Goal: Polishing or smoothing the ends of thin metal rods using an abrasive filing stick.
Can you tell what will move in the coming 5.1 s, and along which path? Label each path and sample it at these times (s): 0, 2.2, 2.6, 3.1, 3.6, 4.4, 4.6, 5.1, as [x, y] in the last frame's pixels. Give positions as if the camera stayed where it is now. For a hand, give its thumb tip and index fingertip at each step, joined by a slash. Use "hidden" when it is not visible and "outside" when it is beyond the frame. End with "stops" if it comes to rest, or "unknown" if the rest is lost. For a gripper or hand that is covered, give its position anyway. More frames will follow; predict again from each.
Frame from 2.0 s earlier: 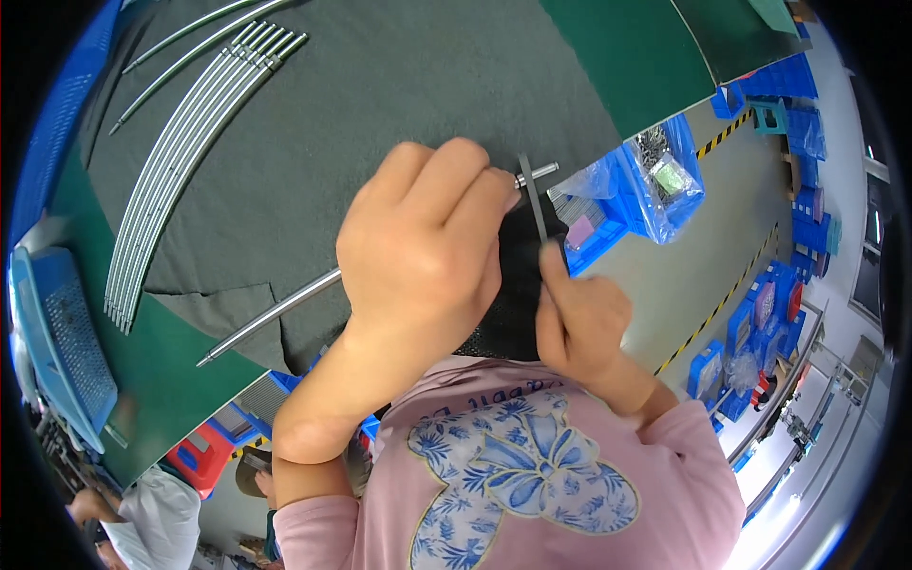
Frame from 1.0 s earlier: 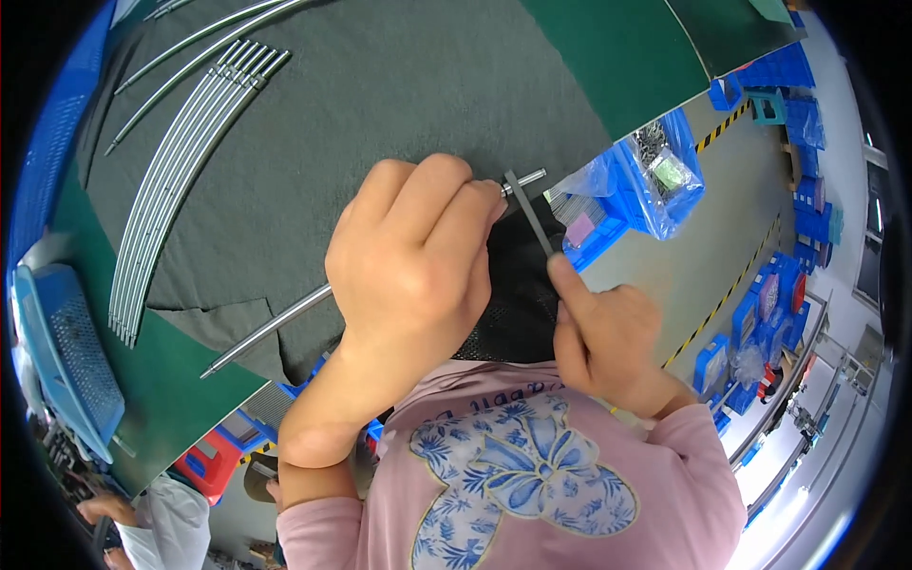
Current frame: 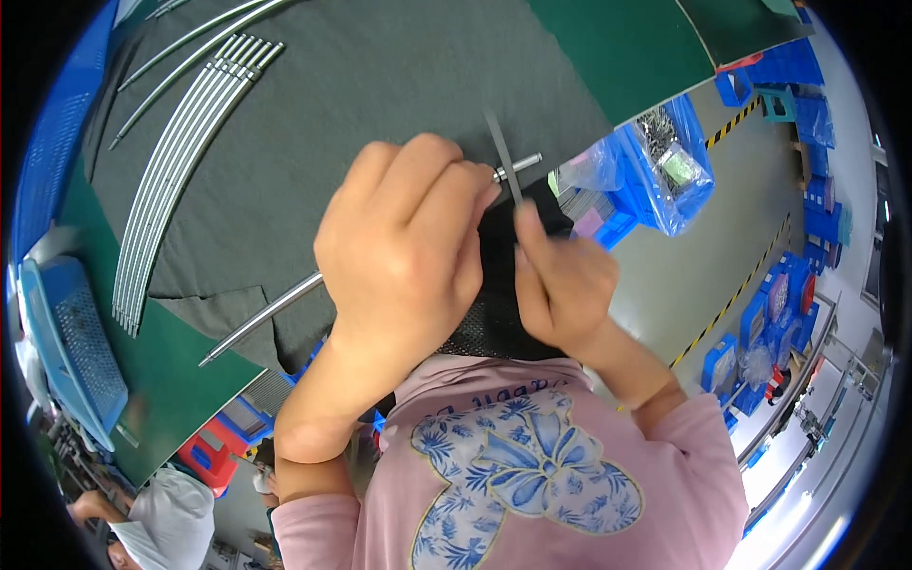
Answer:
thin steel rod with collar: [308, 284] [293, 291] [292, 289] [277, 292] [271, 286] [290, 280] [292, 280] [298, 285]
flat gray abrasive filing stick: [506, 161] hidden [590, 144] [563, 167] [531, 143] [499, 193] [501, 200] [503, 188]
left hand: [465, 198]/[472, 184] [449, 188]/[454, 181] [455, 189]/[459, 179] [432, 190]/[446, 174] [428, 178]/[442, 156] [441, 199]/[467, 168] [441, 204]/[468, 169] [451, 205]/[472, 172]
right hand: [522, 246]/[508, 192] [492, 158]/[514, 168] [580, 130]/[605, 135] [533, 172]/[535, 141] [554, 227]/[556, 192] [527, 265]/[528, 235] [527, 270]/[521, 249] [536, 268]/[523, 224]

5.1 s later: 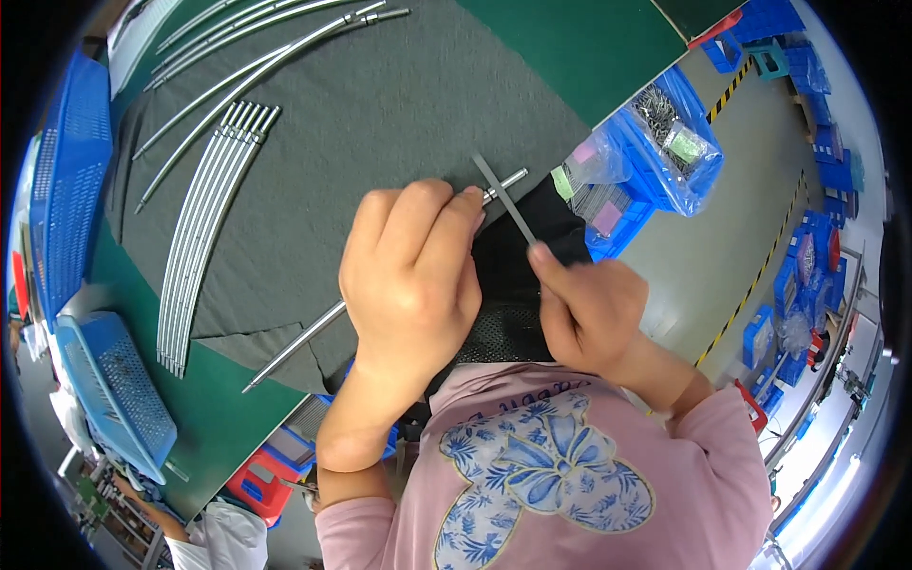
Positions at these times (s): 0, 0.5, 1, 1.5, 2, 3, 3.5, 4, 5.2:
flat gray abrasive filing stick: [507, 202] [497, 172] [486, 170] [519, 213] [468, 144] [484, 173] [481, 166] [515, 211] [503, 180]
right hand: [550, 272]/[529, 234] [531, 269]/[514, 227] [542, 266]/[519, 211] [544, 274]/[528, 231] [540, 255]/[515, 206] [531, 261]/[512, 222] [547, 251]/[516, 207] [533, 266]/[521, 230] [529, 264]/[512, 228]

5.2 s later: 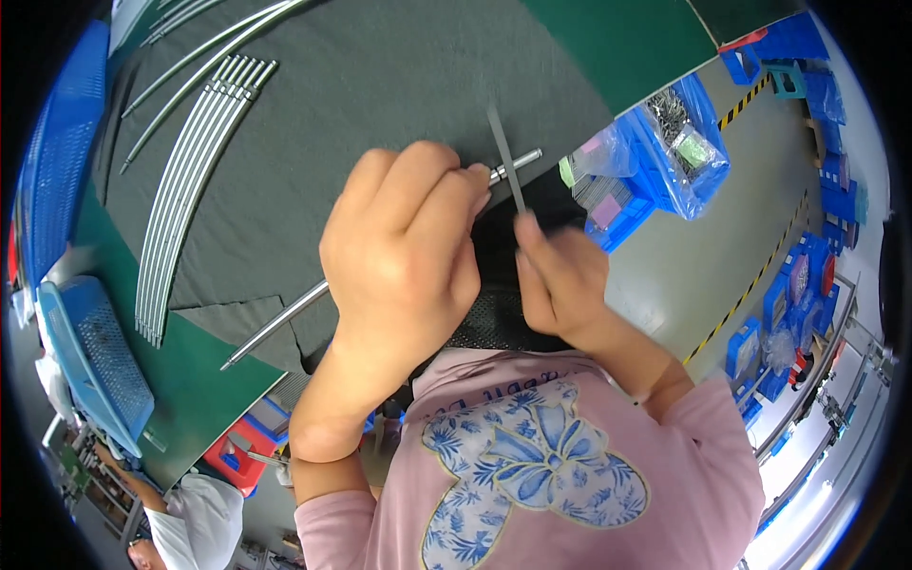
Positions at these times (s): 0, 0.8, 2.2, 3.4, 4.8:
thin steel rod with collar: [315, 292] [316, 295] [310, 293] [310, 300] [314, 353]
flat gray abrasive filing stick: [507, 161] [484, 136] [489, 143] [451, 128] [561, 91]
left hand: [458, 213]/[475, 184] [458, 207]/[474, 181] [455, 198]/[469, 179] [454, 191]/[464, 181] [154, 469]/[141, 440]
right hand: [526, 251]/[513, 213] [549, 242]/[525, 185] [517, 235]/[507, 196] [481, 146]/[519, 174] [510, 162]/[513, 208]

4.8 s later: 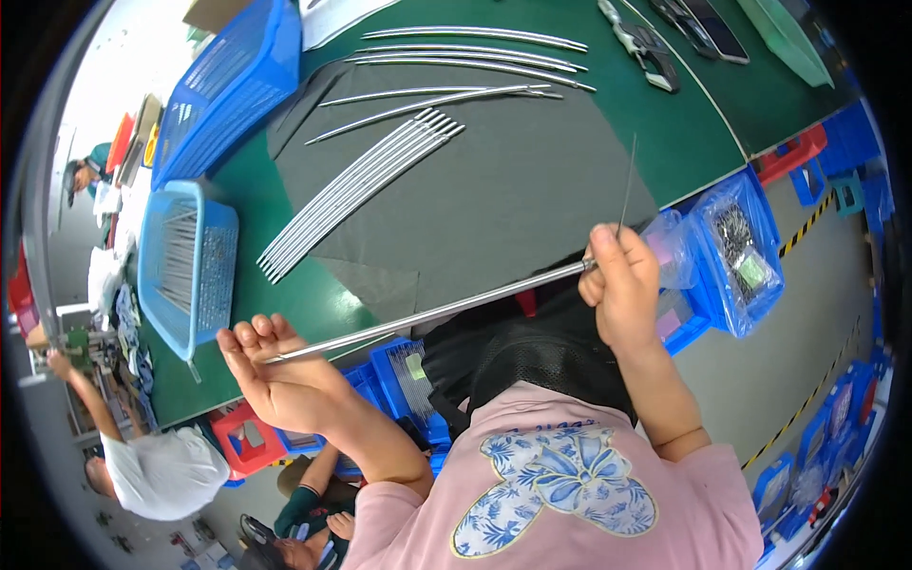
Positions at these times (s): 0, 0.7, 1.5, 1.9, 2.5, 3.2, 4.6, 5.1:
thin steel rod with collar: [435, 313] [439, 287] stops
flat gray abrasive filing stick: [628, 188] [623, 229] [568, 247] [570, 243] [574, 259] [573, 254] [585, 287] [576, 268]
left hand: [222, 360]/[225, 334] [549, 263]/[556, 249] [548, 264]/[556, 253] stops
right hand: [591, 232]/[588, 266] [618, 283]/[606, 299] [576, 291]/[568, 322] [577, 299]/[563, 324] [576, 302]/[566, 322] [565, 298]/[557, 313] [587, 314]/[579, 348] [577, 304]/[568, 336]

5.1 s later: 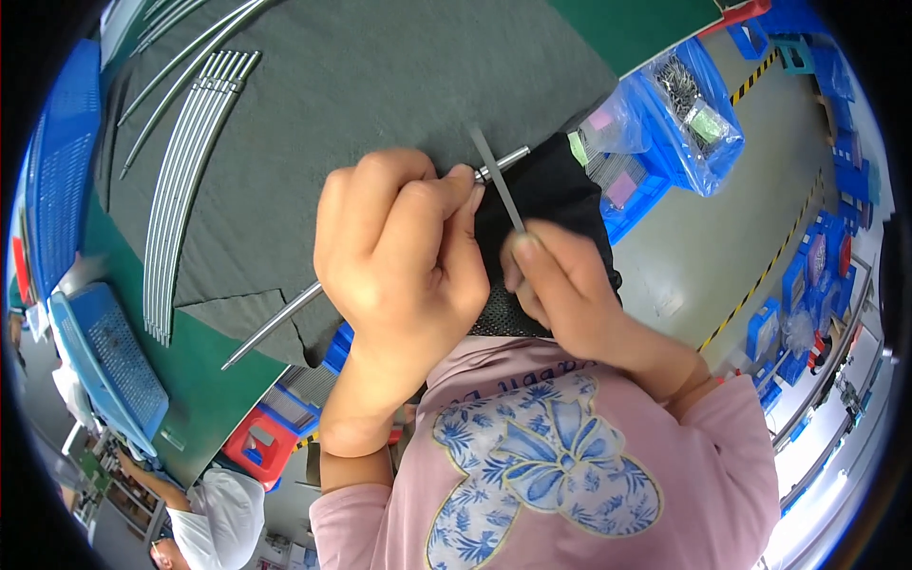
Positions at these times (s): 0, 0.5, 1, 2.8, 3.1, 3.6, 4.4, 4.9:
thin steel rod with collar: [308, 295] [306, 299] [304, 299] [286, 292] [284, 293] [293, 284] [300, 290] [304, 286]
flat gray abrasive filing stick: [500, 182] [469, 139] [519, 229] [504, 158] [472, 160] [490, 174] [459, 119] [503, 175]
left hand: [459, 192]/[459, 193] [456, 190]/[454, 194] [457, 194]/[456, 193] [434, 176]/[435, 156] [435, 176]/[436, 155] [441, 177]/[444, 162] [446, 175]/[446, 164] [450, 180]/[451, 170]
right hand: [515, 234]/[513, 278] [507, 225]/[506, 272] [539, 269]/[542, 307] [541, 213]/[546, 221] [521, 221]/[512, 223] [540, 254]/[515, 207] [547, 238]/[502, 170] [577, 270]/[532, 206]

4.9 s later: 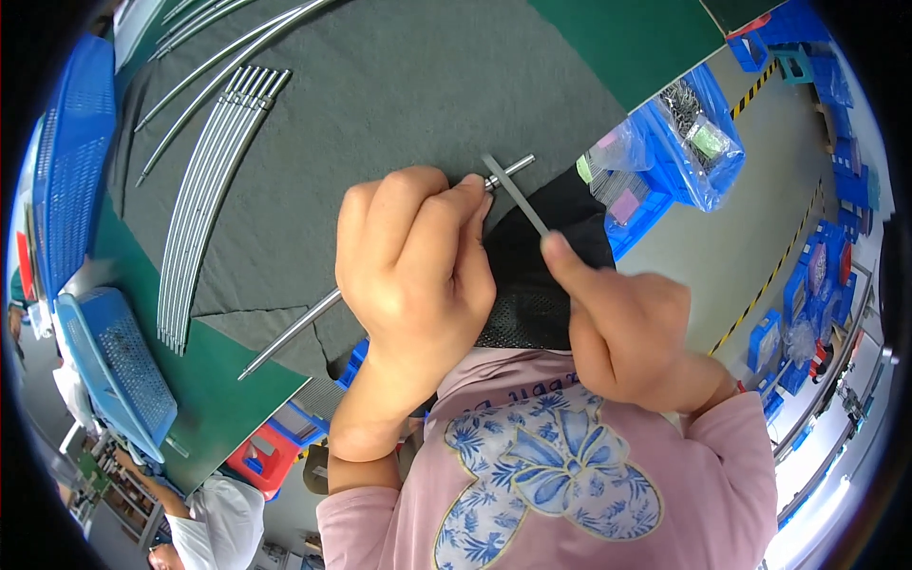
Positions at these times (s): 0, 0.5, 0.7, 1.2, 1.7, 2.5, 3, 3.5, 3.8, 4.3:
flat gray abrasive filing stick: [519, 198] [505, 187] [479, 136] [482, 148] [515, 191] [488, 147] [517, 194] [466, 124] [477, 150] [506, 200]
right hand: [587, 288]/[547, 229] [559, 272]/[527, 218] [537, 249]/[512, 194] [536, 238]/[513, 189] [572, 262]/[534, 212] [549, 256]/[517, 192] [564, 266]/[533, 216] [550, 258]/[520, 184] [575, 262]/[531, 203] [561, 274]/[527, 226]

